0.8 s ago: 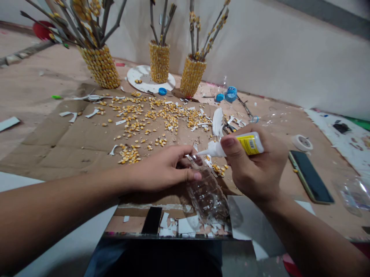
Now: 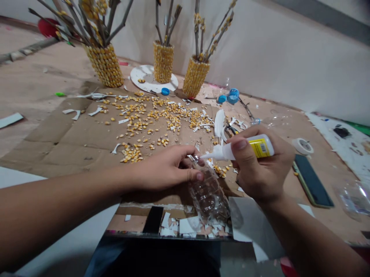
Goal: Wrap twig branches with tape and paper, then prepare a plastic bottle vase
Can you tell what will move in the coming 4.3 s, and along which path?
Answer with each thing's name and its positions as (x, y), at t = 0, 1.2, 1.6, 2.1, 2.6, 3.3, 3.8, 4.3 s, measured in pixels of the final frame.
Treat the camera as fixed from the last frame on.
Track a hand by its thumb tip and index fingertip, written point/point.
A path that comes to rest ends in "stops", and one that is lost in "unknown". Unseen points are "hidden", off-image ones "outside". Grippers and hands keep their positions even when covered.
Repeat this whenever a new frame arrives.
white glue bottle with yellow label: (244, 148) (240, 147) (238, 148) (262, 148) (255, 150) (240, 151) stops
right hand: (229, 138)/(232, 149) (223, 138)/(231, 148) (221, 139)/(231, 150) (246, 135)/(246, 147) (251, 157)/(245, 153) (226, 138)/(230, 149) stops

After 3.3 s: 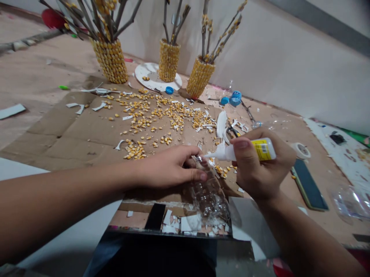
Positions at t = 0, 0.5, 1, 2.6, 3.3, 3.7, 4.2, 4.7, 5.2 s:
white glue bottle with yellow label: (245, 151) (243, 150) (243, 151) (256, 150) (236, 145) (239, 142) (244, 145) (241, 145) (240, 145)
right hand: (233, 138)/(234, 149) (230, 138)/(234, 150) (230, 139)/(233, 149) (251, 166)/(233, 152) (216, 151)/(231, 154) (237, 136)/(231, 141) (236, 133)/(233, 147) (231, 136)/(229, 147) (229, 135)/(230, 144)

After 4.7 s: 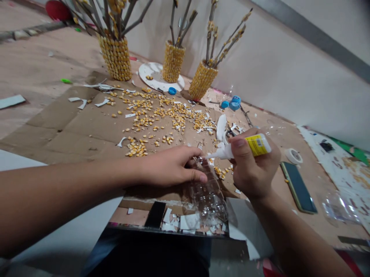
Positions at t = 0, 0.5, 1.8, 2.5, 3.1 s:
white glue bottle with yellow label: (243, 147) (242, 147) (251, 163) (255, 169) (258, 175)
right hand: (234, 137)/(231, 148) (232, 137)/(232, 146) (232, 156)/(236, 156) (233, 163)/(238, 163) (233, 168)/(238, 165)

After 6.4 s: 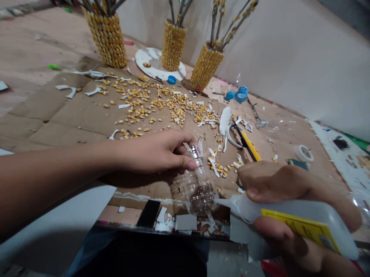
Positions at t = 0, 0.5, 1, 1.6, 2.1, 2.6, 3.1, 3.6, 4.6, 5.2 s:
white glue bottle with yellow label: (292, 222) (298, 224) (314, 224) (289, 208) (269, 187) (262, 177) (257, 167) (251, 158) hidden hidden
left hand: (202, 167)/(197, 163) (202, 167)/(196, 163) (201, 168)/(196, 163) (200, 168)/(194, 164) (200, 167)/(194, 163) (200, 169)/(194, 165) (200, 169)/(195, 164) (200, 169)/(196, 162) (201, 167)/(196, 154) (200, 167)/(198, 148)
right hand: (252, 222)/(254, 204) (268, 230)/(256, 204) (293, 220)/(273, 201) (279, 218)/(271, 198) (253, 199)/(249, 175) (246, 191)/(244, 168) (238, 178)/(237, 158) (234, 170)/(232, 151) (226, 159)/(223, 141) (250, 143)/(253, 129)

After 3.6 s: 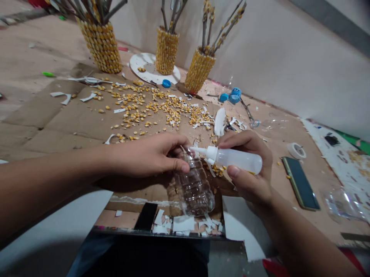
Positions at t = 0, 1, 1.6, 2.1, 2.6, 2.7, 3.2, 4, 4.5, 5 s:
white glue bottle with yellow label: (232, 159) hidden hidden (288, 106) (260, 124) stops
cut clear plastic bottle: (194, 182) (193, 179) (193, 180) (201, 185) (204, 188) stops
yellow and black utility knife: (238, 145) (238, 145) (238, 145) (238, 145) (255, 148) (258, 148) (267, 150) (260, 114) (251, 119) (296, 118)
left hand: (195, 171)/(192, 164) (196, 168)/(191, 156) (195, 168)/(193, 149) (190, 170)/(191, 150) (171, 106)/(169, 124) (168, 100)/(164, 121) (165, 84)/(161, 100) (157, 120)/(159, 122) (159, 126)/(160, 132) (198, 122)/(187, 129)
right hand: (226, 170)/(223, 152) (219, 160)/(216, 142) (241, 144)/(244, 130) (242, 120)/(242, 117) (232, 131)/(227, 129) (232, 132)/(228, 128) (242, 139)/(244, 140) (226, 125)/(229, 130) (217, 130)/(221, 135) (218, 138)/(225, 138)

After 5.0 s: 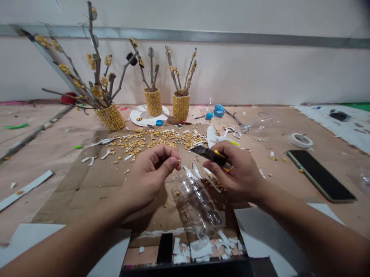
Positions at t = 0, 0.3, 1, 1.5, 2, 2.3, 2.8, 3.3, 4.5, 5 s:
cut clear plastic bottle: (199, 208) (199, 208) (199, 208) (199, 208) (199, 208) (199, 208) (199, 208) (199, 208) (195, 215) (195, 217)
yellow and black utility knife: (215, 158) (219, 187) (213, 163) (210, 172) (209, 173) (218, 152) (230, 190) (232, 160) (211, 163) (208, 164)
yellow corn kernel: (179, 162) (181, 165) (189, 172) (188, 172) (189, 172) (189, 180) hidden hidden hidden hidden
left hand: (182, 157)/(178, 163) (194, 168)/(192, 175) (194, 171)/(189, 177) (196, 172)/(189, 178) (197, 174)/(189, 179) (190, 176)/(187, 183) (197, 178)/(194, 183) (191, 169)/(188, 175) (195, 180)/(197, 183) (196, 181)/(198, 184)
right hand: (205, 161)/(210, 160) (200, 180)/(194, 180) (203, 180)/(202, 165) (204, 181)/(207, 171) (200, 182)/(203, 174) (209, 157)/(211, 159) (201, 185)/(192, 181) (205, 158)/(205, 157) (200, 178)/(205, 180) (197, 181)/(200, 181)

